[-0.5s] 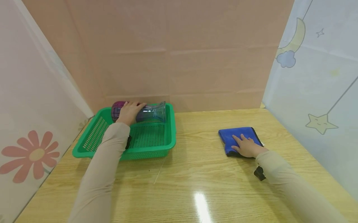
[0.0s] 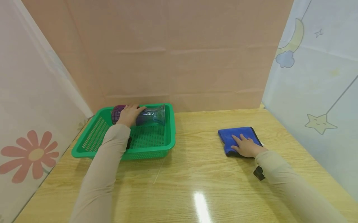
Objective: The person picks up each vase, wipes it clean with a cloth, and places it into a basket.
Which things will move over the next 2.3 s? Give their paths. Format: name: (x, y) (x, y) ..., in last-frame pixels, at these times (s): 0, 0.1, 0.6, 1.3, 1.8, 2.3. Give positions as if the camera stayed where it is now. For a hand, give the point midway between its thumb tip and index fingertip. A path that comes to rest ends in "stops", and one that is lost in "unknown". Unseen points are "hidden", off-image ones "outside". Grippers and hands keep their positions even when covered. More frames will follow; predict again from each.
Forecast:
left hand: (141, 115) (141, 116) (141, 119) (141, 122) (141, 123) unknown

